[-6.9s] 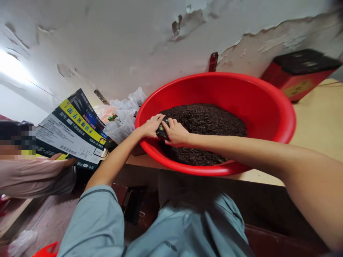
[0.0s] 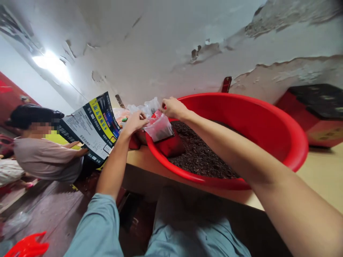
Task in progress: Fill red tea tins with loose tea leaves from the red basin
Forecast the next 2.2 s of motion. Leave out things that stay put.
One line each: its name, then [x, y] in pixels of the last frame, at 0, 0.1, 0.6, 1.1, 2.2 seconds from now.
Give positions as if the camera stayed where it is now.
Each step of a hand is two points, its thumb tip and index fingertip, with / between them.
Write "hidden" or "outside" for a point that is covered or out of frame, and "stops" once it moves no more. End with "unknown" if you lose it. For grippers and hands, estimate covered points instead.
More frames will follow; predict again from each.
red tea tin with plastic liner: [167, 138] [166, 140] [164, 142] [167, 143] [176, 137]
left hand: [148, 120]/[147, 118] [143, 127]/[148, 126] [142, 137]/[152, 127] [152, 141]/[158, 132] [171, 138]/[173, 127]
right hand: [161, 108]/[162, 107] [166, 112]/[162, 110] [173, 121]/[172, 119] [173, 143]/[168, 134] [187, 126]/[183, 124]

